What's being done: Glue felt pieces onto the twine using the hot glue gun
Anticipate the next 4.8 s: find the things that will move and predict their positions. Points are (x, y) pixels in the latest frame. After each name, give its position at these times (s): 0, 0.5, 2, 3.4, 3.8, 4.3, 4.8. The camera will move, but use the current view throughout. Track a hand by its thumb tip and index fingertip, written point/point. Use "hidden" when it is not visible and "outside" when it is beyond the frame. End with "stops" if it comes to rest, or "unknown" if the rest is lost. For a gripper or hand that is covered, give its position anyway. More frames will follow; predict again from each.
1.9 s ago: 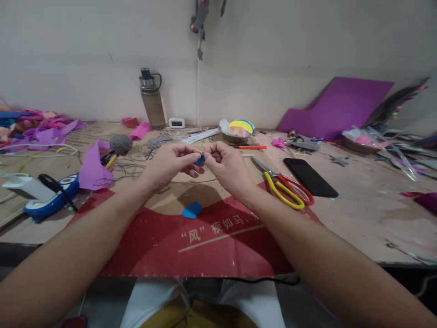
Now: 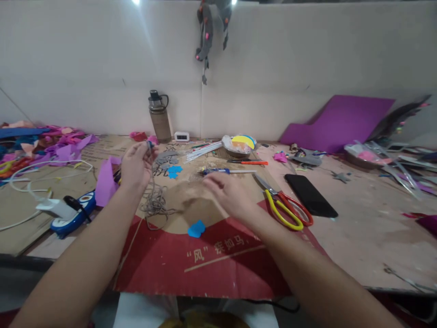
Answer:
small blue felt piece: (150, 146) (174, 155) (181, 158) stops
thin gray twine: (154, 201) (158, 207) stops
blue hot glue gun: (218, 171) (223, 166) (213, 163) stops
left hand: (149, 143)/(147, 145) (174, 154)/(172, 155) (179, 158)/(177, 158) stops
right hand: (206, 183)/(204, 188) (225, 177)/(225, 174) (210, 179)/(209, 168) (211, 179)/(209, 168) (211, 179)/(209, 170) stops

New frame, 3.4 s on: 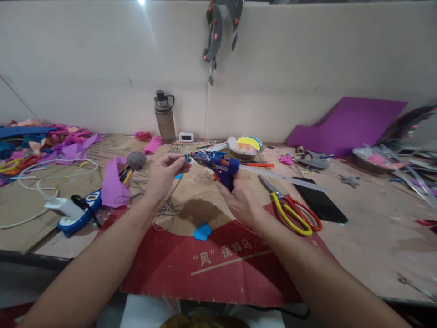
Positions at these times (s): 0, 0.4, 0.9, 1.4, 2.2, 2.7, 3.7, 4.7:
small blue felt piece: (188, 159) (187, 158) (187, 158) (186, 158) (186, 157) (185, 157) (193, 163) (198, 169)
thin gray twine: (165, 210) (166, 211) (166, 211) (166, 210) (166, 210) (166, 211) (169, 211) (176, 213)
blue hot glue gun: (221, 164) (221, 164) (221, 164) (221, 164) (222, 164) (221, 164) (240, 182) (240, 182)
left hand: (186, 158)/(184, 158) (186, 158)/(183, 157) (185, 158)/(183, 158) (186, 158)/(183, 158) (184, 157)/(182, 157) (184, 157)/(182, 157) (191, 165)/(193, 162) (200, 166)/(198, 165)
right hand: (219, 180)/(217, 169) (219, 180)/(217, 171) (219, 180)/(217, 171) (219, 180)/(217, 173) (219, 180)/(218, 172) (219, 181)/(217, 172) (198, 180)/(208, 171) (205, 169)/(205, 173)

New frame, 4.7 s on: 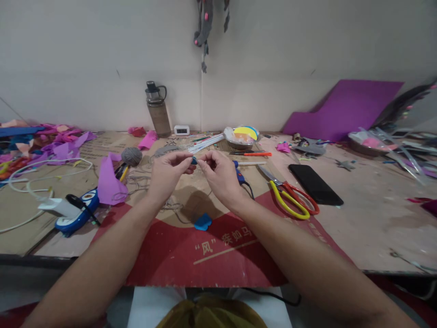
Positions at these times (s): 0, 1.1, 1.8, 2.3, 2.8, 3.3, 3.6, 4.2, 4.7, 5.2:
small blue felt piece: (194, 161) (197, 165) (194, 165) (195, 165) (196, 166) (200, 167) (199, 170) (201, 168) (197, 171) (193, 161)
left hand: (196, 158)/(194, 157) (197, 161)/(195, 162) (193, 160)/(192, 164) (193, 160)/(192, 162) (196, 161)/(194, 163) (199, 161)/(200, 167) (202, 165)/(200, 170) (201, 166)/(201, 172) (200, 166)/(198, 171) (192, 155)/(191, 160)
right hand: (201, 161)/(202, 164) (202, 160)/(204, 165) (200, 162)/(203, 169) (198, 162)/(203, 167) (198, 163)/(199, 164) (204, 164)/(205, 165) (203, 168)/(203, 168) (204, 166)/(204, 167) (201, 170)/(200, 165) (199, 166)/(200, 169)

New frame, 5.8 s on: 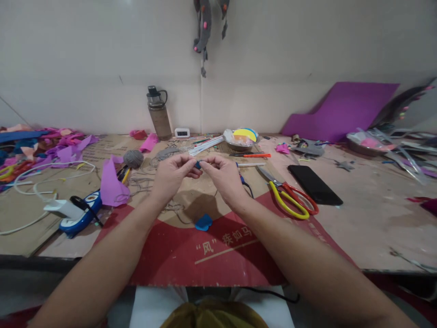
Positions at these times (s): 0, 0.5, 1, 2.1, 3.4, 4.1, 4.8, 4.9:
small blue felt piece: (198, 165) (196, 162) (189, 156) (180, 153) (186, 155) stops
blue hot glue gun: (239, 172) (239, 172) (239, 172) (225, 163) (214, 157) stops
left hand: (198, 160)/(196, 163) (194, 159)/(192, 161) (186, 153)/(184, 156) (176, 150)/(176, 153) (184, 152)/(183, 154) stops
right hand: (201, 162)/(201, 165) (198, 165)/(201, 161) (189, 181)/(189, 189) (229, 172)/(228, 171) (216, 174)/(214, 158) (216, 174)/(213, 165) stops

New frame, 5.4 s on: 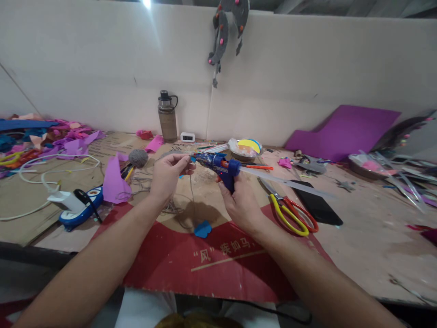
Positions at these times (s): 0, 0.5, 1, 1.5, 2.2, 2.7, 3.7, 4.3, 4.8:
small blue felt piece: (193, 159) (192, 158) (194, 158) (196, 161) (198, 163) (198, 164) (201, 166) (203, 172) (207, 172)
blue hot glue gun: (222, 166) (222, 165) (228, 168) (240, 189) (240, 189) (240, 189) hidden hidden hidden
left hand: (191, 156)/(190, 158) (190, 155)/(188, 158) (189, 156)/(189, 158) (190, 162)/(193, 162) (196, 161)/(195, 162) (198, 161)/(195, 163) (201, 164)/(200, 165) (205, 168)/(202, 171) (206, 169)/(205, 171)
right hand: (222, 182)/(220, 171) (222, 182)/(220, 170) (225, 180)/(228, 177) (213, 170)/(217, 170) (202, 166)/(203, 166) (202, 164)/(203, 168) (205, 163)/(204, 163) (204, 169)/(205, 172) (208, 166)/(209, 171)

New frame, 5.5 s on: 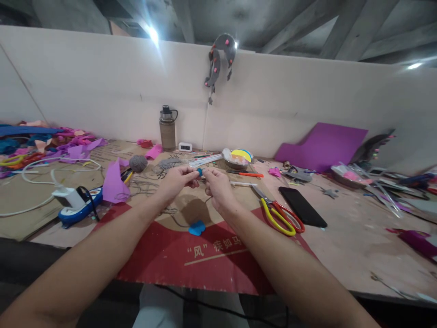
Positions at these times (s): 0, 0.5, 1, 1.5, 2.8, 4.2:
small blue felt piece: (200, 172) (199, 171) (201, 171) (199, 172) (195, 173) (180, 159)
thin gray twine: (171, 211) (171, 211) (172, 210) (168, 208) (168, 208) (163, 205)
left hand: (200, 172)/(199, 177) (202, 175)/(201, 180) (200, 170)/(199, 176) (199, 169)/(198, 172) (196, 172)/(193, 173) (180, 158)/(178, 160)
right hand: (202, 170)/(205, 175) (203, 171)/(206, 176) (203, 169)/(206, 174) (202, 170)/(203, 175) (201, 170)/(203, 175) (222, 190)/(224, 192)

